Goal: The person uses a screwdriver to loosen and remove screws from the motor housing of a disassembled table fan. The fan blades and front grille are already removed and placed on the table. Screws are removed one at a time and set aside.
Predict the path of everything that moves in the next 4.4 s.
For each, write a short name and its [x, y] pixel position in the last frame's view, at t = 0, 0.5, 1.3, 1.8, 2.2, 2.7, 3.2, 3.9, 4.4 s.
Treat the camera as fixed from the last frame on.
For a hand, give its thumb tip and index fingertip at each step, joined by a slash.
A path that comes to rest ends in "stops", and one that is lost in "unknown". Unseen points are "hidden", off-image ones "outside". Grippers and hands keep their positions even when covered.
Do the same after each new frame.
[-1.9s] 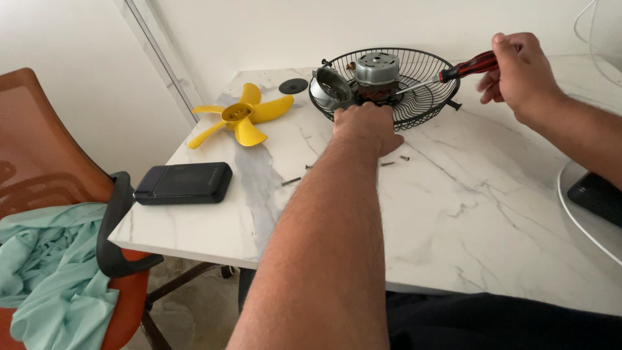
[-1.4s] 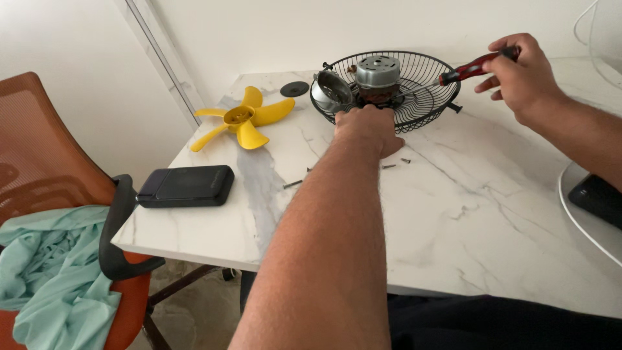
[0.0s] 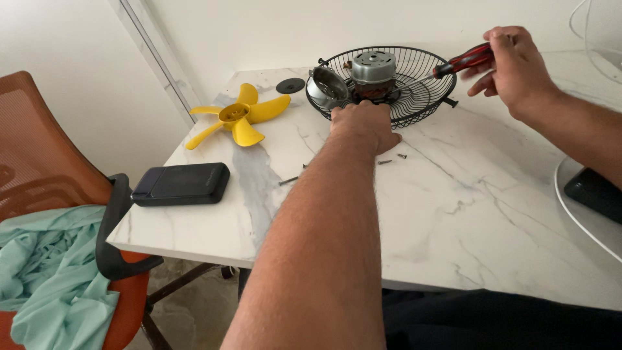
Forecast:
right hand: [491, 41]/[491, 38] [491, 50]/[496, 38] [481, 54]/[488, 41] [479, 66]/[480, 44] [490, 55]/[498, 41] [473, 57]/[484, 45] [480, 59]/[490, 48] [479, 54]/[483, 52] [480, 59]/[490, 46]

